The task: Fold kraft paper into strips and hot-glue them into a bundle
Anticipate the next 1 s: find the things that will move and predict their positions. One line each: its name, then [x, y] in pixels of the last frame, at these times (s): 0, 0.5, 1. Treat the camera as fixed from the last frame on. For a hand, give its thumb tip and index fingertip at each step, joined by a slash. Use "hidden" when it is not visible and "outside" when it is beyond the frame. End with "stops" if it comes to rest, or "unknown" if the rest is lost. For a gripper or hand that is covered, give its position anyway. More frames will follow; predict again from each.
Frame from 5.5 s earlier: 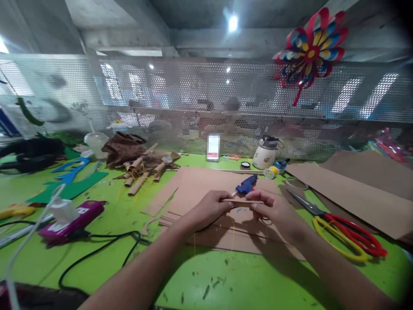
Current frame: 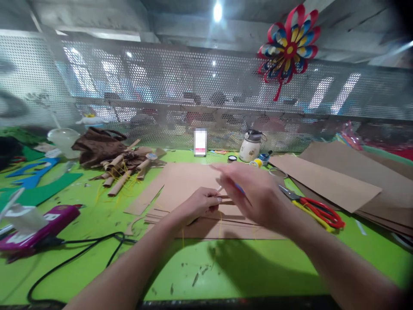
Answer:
right hand: [235, 203]/[222, 186] [239, 191]/[234, 194] [234, 198]/[229, 191]

